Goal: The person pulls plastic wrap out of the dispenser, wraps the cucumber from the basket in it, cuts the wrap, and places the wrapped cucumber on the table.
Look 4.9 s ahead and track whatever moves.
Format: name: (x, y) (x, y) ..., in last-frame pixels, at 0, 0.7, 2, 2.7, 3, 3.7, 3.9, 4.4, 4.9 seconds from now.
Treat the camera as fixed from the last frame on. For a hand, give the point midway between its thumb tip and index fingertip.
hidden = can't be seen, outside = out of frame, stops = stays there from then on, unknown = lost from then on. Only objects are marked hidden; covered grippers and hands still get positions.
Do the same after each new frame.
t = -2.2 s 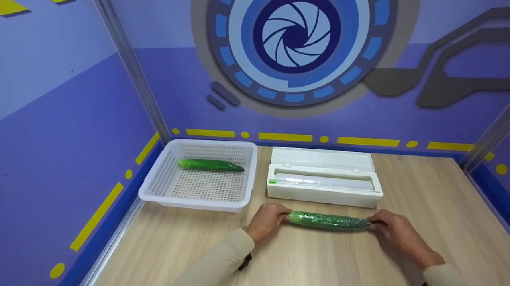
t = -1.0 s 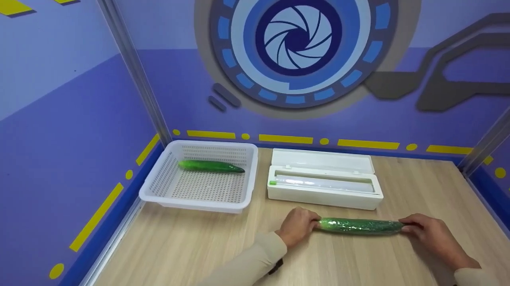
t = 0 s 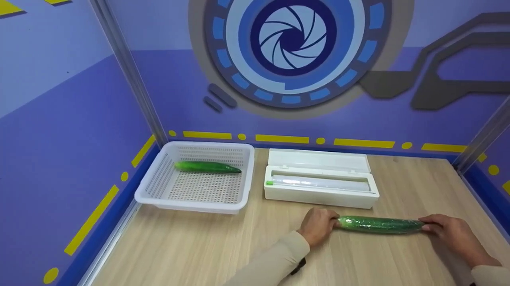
green cucumber: (380, 225) (394, 225) (411, 223) (414, 221) stops
left hand: (342, 223) (356, 223) (370, 219) (373, 220) (372, 227) (364, 221) (357, 219) (337, 214) (318, 195)
right hand: (423, 226) (439, 226) (461, 227) (466, 226) (466, 226) (466, 222) (455, 216) (417, 201) (385, 194)

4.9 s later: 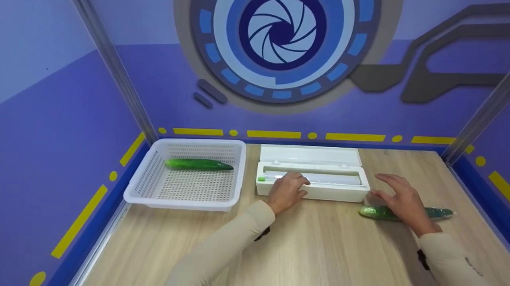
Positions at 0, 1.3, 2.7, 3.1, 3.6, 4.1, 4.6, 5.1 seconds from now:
clear plastic wrap sheet: hidden (312, 181) (316, 176) (316, 175) (317, 175) (318, 173) (319, 172) (320, 169)
left hand: (310, 190) (276, 180) (278, 172) (277, 172) (276, 172) (277, 170) (277, 166) (277, 160)
right hand: (376, 188) (356, 187) (359, 180) (361, 178) (365, 178) (368, 175) (374, 169) (380, 163)

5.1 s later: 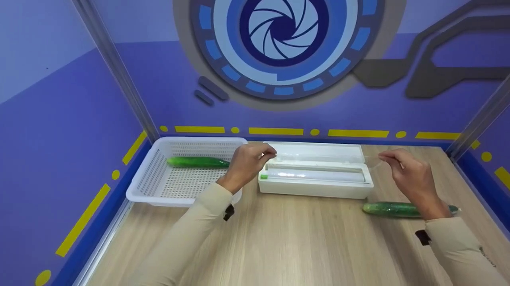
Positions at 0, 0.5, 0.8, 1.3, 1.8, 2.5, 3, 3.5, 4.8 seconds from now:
clear plastic wrap sheet: (323, 166) (324, 164) (324, 164) (327, 171) (328, 188) (327, 200) (324, 209) (321, 214) (317, 219)
left hand: (279, 158) (279, 154) (279, 154) (279, 168) (279, 196) (279, 224) (278, 236) (274, 249) (277, 254)
right hand: (384, 159) (388, 158) (392, 157) (397, 170) (397, 194) (397, 210) (391, 221) (376, 244) (356, 246)

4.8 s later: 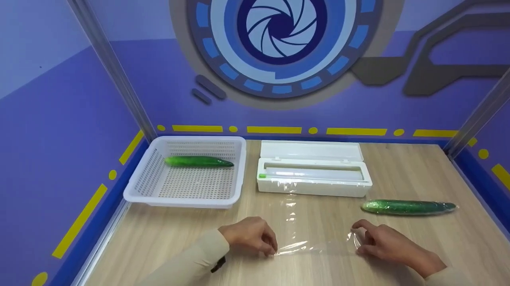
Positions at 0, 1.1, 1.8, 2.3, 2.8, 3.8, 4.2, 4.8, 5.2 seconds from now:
left hand: (276, 253) (278, 251) (279, 249) (278, 251) (275, 256) (255, 185) (236, 164) (218, 155) (213, 160)

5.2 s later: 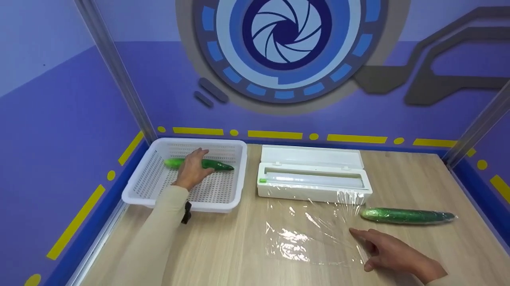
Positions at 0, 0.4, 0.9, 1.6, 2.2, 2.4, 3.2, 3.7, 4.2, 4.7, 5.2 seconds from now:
green cucumber: (198, 164) (199, 165) (198, 164) (196, 179) (200, 172) (204, 170) (225, 169) (251, 184) (278, 200) (292, 213) (304, 228)
left hand: (214, 163) (213, 167) (212, 171) (207, 179) (210, 175) (216, 172) (240, 169) (268, 184) (292, 205) (305, 219) (317, 233)

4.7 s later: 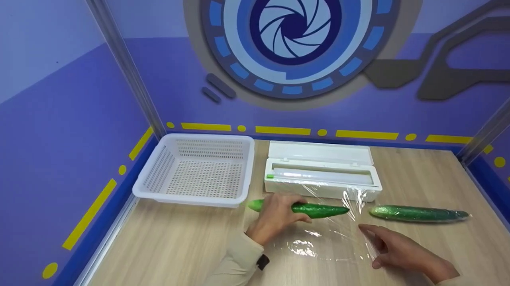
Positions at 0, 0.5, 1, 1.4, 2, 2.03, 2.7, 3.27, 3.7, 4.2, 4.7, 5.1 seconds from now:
green cucumber: (299, 209) (311, 224) (320, 229) (323, 230) (326, 231) (326, 231) (331, 233) stops
left hand: (312, 215) (324, 229) (334, 236) (338, 236) (340, 236) (340, 236) (341, 235) (323, 230) (284, 253) (283, 247) stops
right hand: (366, 247) (366, 247) (366, 247) (365, 247) (366, 247) (366, 247) (367, 246) (365, 246) (366, 247) (367, 247) (373, 249) (377, 268)

